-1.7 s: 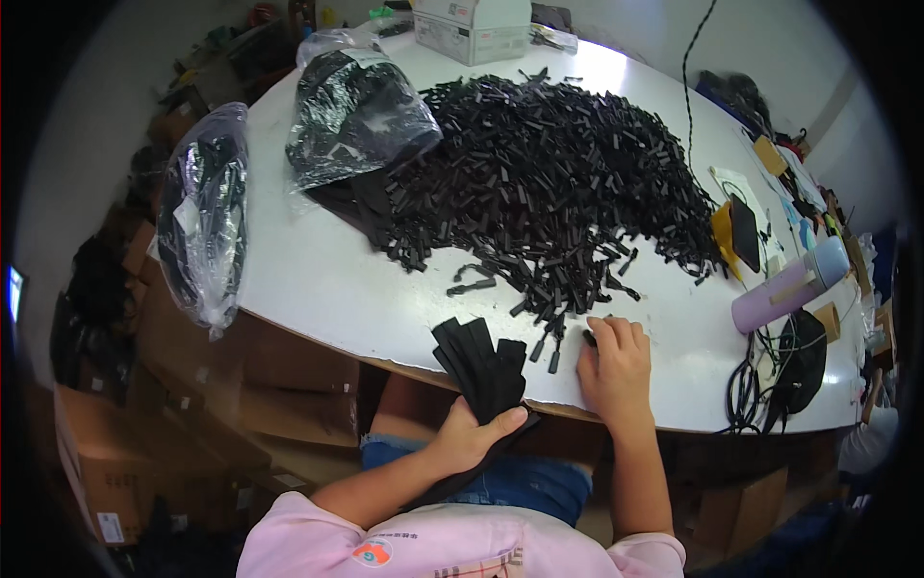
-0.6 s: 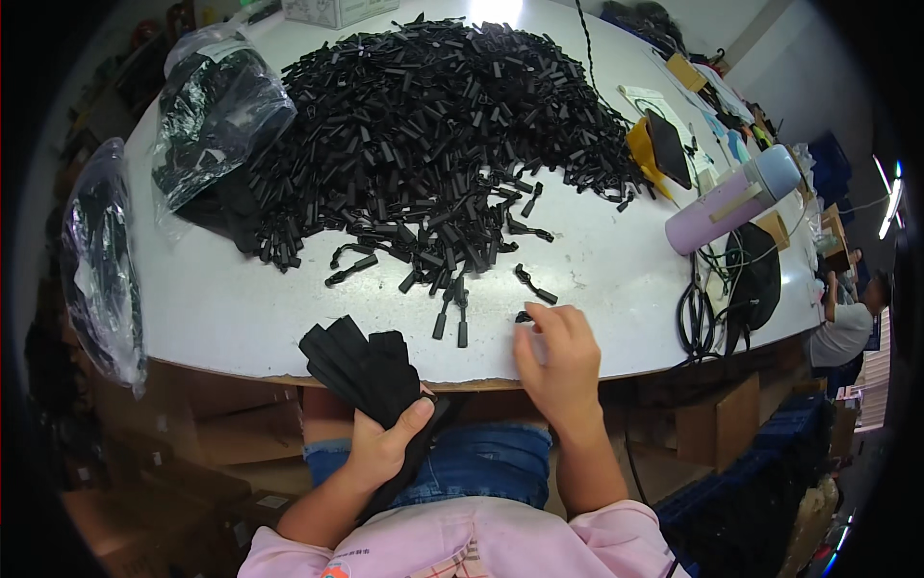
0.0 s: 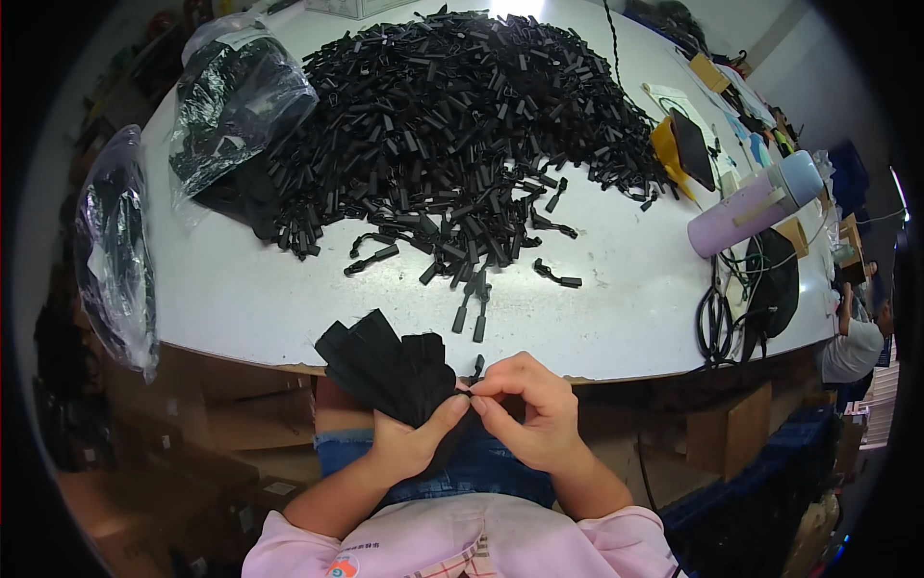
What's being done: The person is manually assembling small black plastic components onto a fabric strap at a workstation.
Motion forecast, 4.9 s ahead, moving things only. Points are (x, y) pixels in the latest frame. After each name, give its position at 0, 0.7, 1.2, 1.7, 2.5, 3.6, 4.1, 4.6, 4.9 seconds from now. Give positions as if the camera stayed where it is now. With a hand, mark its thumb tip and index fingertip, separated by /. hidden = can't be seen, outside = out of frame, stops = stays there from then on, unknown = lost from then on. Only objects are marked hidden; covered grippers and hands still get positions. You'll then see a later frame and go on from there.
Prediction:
bundle of black fabric zipper straps: (400, 379) (415, 389) (388, 386) (396, 382) (381, 386) (388, 371) (408, 391) (407, 374) (407, 377)
black zipper slider with pull tab: hidden hidden hidden hidden hidden hidden (539, 303) (538, 305) (510, 343)
black zipper slider with pull tab: (557, 275) (557, 275) (557, 275) (557, 275) (557, 275) (569, 279) (569, 296) stops
left hand: (462, 403)/(458, 386) (464, 416)/(464, 394) (459, 405)/(456, 381) (464, 409)/(459, 390) (451, 402)/(449, 397) (439, 396)/(439, 404) (472, 419)/(468, 412) (463, 404)/(462, 399) (474, 404)/(471, 391)
right hand: (485, 400)/(483, 388) (487, 409)/(481, 397) (473, 408)/(479, 397) (476, 407)/(479, 404) (461, 439)/(468, 425) (505, 342)/(527, 289) (484, 421)/(485, 415) (557, 317)/(558, 301) (518, 374)/(522, 362)

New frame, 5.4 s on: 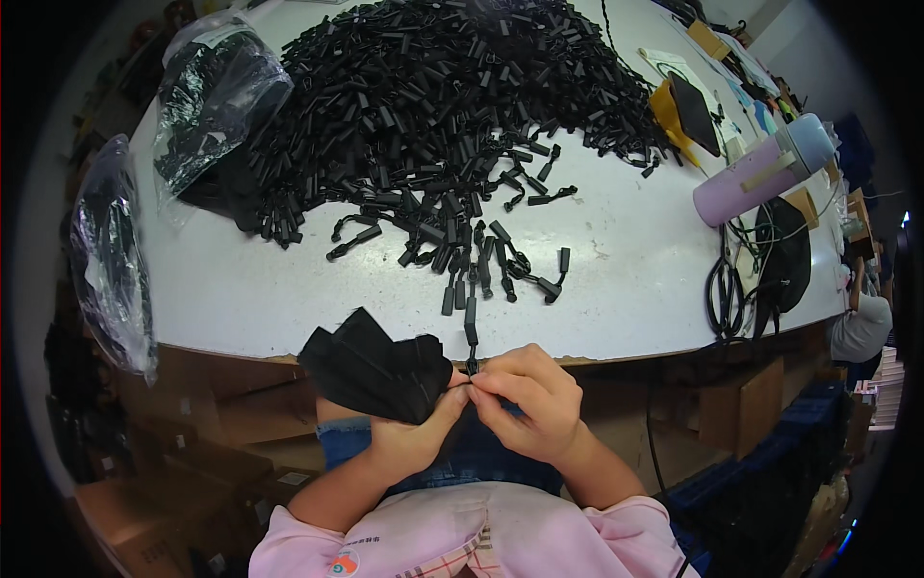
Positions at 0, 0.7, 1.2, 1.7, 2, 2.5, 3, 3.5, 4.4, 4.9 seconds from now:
bundle of black fabric zipper straps: (387, 373) (377, 386) (379, 367) (386, 368) (380, 371) (378, 371) (408, 360) (376, 372) (392, 355) (392, 360)
black zipper slider with pull tab: (471, 331) (470, 364) hidden hidden hidden (469, 376) hidden hidden hidden hidden
black zipper slider with pull tab: (531, 279) (531, 279) (531, 279) (531, 279) (531, 279) (531, 279) (531, 279) (531, 279) (517, 248) (470, 347)
right hand: (480, 386)/(485, 378) (474, 390)/(479, 377) (475, 392)/(477, 389) (480, 389)/(483, 387) (472, 398)/(474, 394) (473, 403)/(478, 393) (461, 399)/(458, 362) (470, 402)/(471, 397) (532, 270)/(534, 263) (483, 381)/(482, 366)

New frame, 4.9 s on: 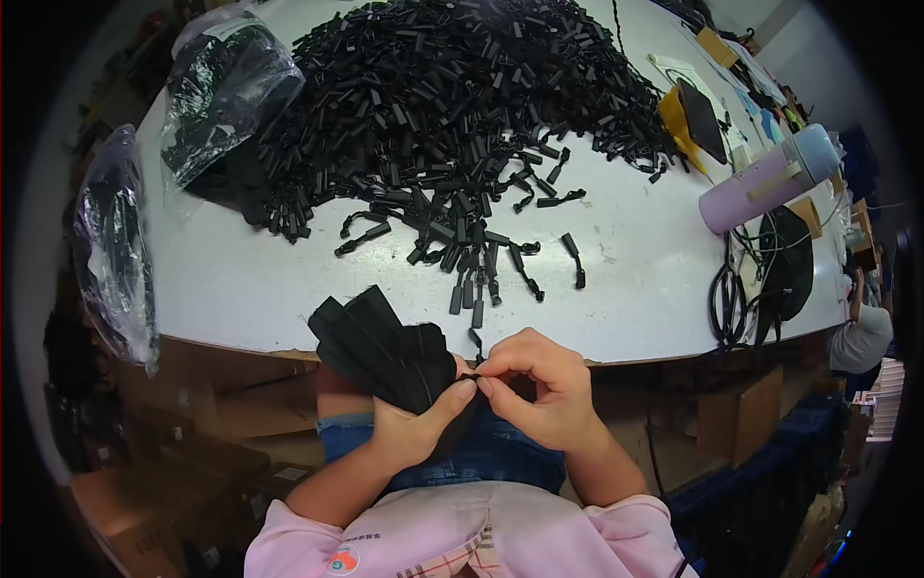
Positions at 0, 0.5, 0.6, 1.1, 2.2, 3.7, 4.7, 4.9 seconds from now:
black zipper slider with pull tab: (476, 347) (465, 367) (474, 366) hidden hidden hidden hidden hidden
black zipper slider with pull tab: (525, 272) (525, 272) (525, 272) (525, 272) (525, 272) (525, 272) (458, 352) (459, 348)
right hand: (488, 382)/(488, 367) (484, 386)/(484, 372) (478, 385)/(480, 373) (480, 391)/(482, 391) (471, 397)/(478, 386) (541, 332)/(533, 302) (490, 377)/(494, 362) (486, 382)/(485, 370)

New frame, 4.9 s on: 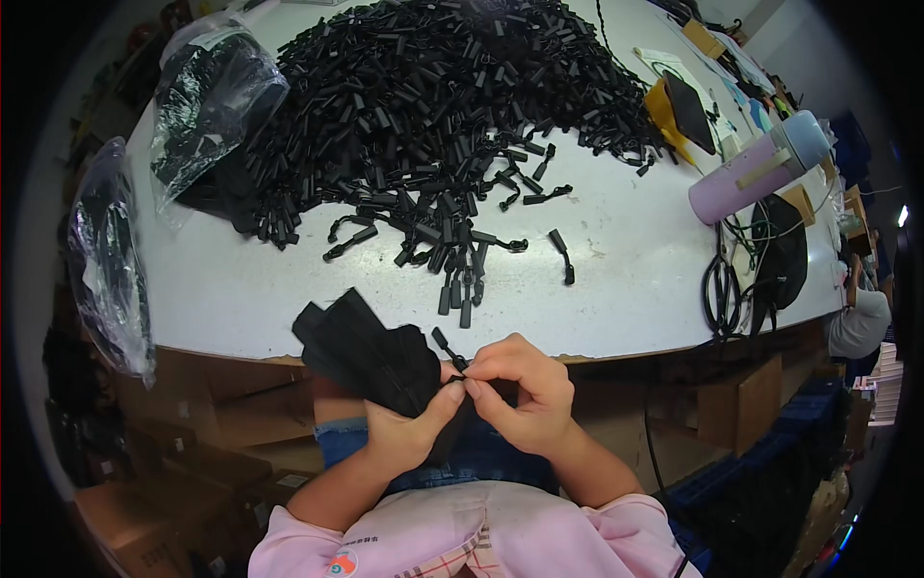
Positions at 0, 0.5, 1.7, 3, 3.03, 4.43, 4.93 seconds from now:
bundle of black fabric zipper straps: (381, 358) (371, 365) (373, 366) (409, 456) (415, 454) (376, 354) (381, 360)
black zipper slider with pull tab: (449, 348) (463, 368) hidden hidden hidden hidden hidden
black zipper slider with pull tab: (563, 256) (563, 256) (563, 256) (563, 256) (563, 256) (468, 358) (463, 350)
left hand: (459, 387)/(455, 375) (451, 389)/(443, 368) (455, 395)/(454, 387) (465, 409)/(467, 395) (466, 410)/(467, 396) (451, 383)/(443, 361) (452, 384)/(452, 362)
right hand: (479, 381)/(477, 369) (472, 385)/(472, 377) (467, 405)/(472, 394) (478, 398)/(474, 399) (478, 397)/(474, 399) (470, 383)/(472, 373) (470, 385)/(470, 384)

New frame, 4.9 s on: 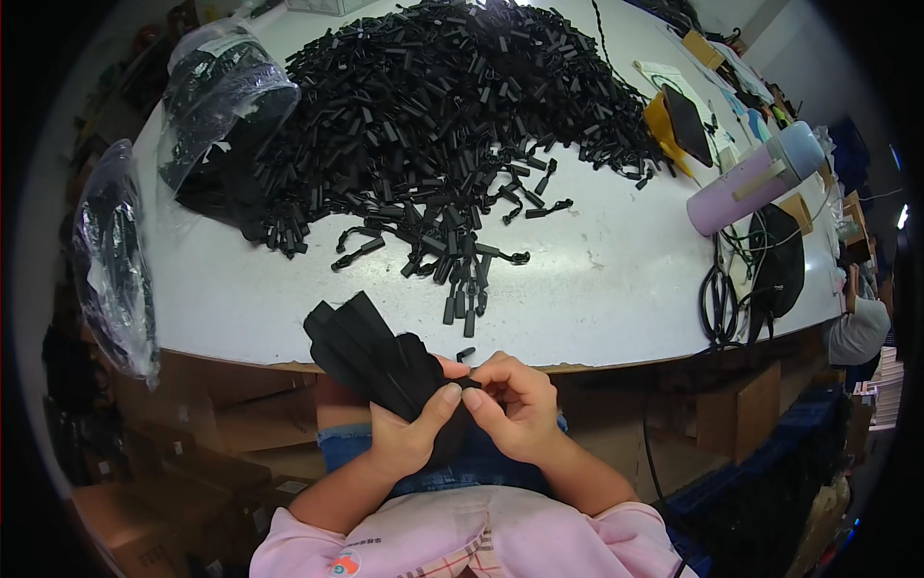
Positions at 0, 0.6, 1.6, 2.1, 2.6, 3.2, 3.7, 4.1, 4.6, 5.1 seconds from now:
bundle of black fabric zipper straps: (387, 366) (382, 368) (382, 366) (367, 370) (386, 356) (392, 362) (389, 366) (395, 366) (375, 368) (388, 353)
black zipper slider with pull tab: (482, 296) (482, 296) (482, 296) (482, 296) (480, 310) (473, 343) (462, 352) (469, 353) (463, 367) hidden
left hand: (456, 389)/(456, 369) (458, 402)/(456, 383) (452, 412)/(444, 396) (429, 396)/(427, 383) (451, 389)/(446, 378) (465, 395)/(461, 385) (457, 394)/(446, 381) (463, 392)/(455, 382) (455, 386)/(448, 368) (448, 392)/(453, 373)
right hand: (472, 391)/(473, 390) (470, 403)/(470, 399) (473, 407)/(467, 405) (467, 359)/(466, 351) (497, 350)/(496, 343) (480, 392)/(484, 383) (474, 390)/(482, 381) (479, 392)/(487, 383) (470, 390)/(474, 381) (472, 397)/(473, 395)

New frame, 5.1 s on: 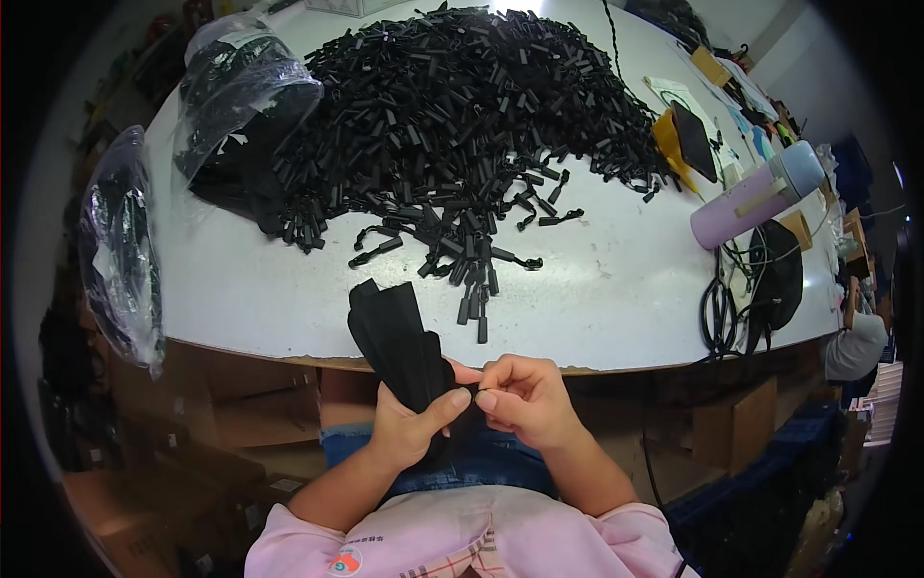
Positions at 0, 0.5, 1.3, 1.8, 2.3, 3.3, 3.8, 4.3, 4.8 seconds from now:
bundle of black fabric zipper straps: (404, 351) (403, 356) (393, 378) (419, 358) (387, 438) (393, 357) (389, 357) (416, 362) (418, 377)
black zipper slider with pull tab: hidden hidden hidden hidden hidden (531, 314) (531, 314) (531, 314) (499, 366)
left hand: (463, 390)/(467, 373) (471, 395)/(474, 376) (470, 406)/(465, 399) (475, 414)/(468, 391) (467, 416)/(471, 402) (432, 387)/(440, 377) (437, 390)/(436, 376) (483, 392)/(474, 380) (482, 399)/(479, 386)
right hand: (485, 397)/(486, 395) (486, 400)/(481, 399) (478, 424)/(481, 406) (484, 392)/(488, 378) (478, 397)/(475, 400) (594, 494)/(572, 490) (569, 528)/(544, 538) (553, 337)/(557, 325) (501, 396)/(502, 382)

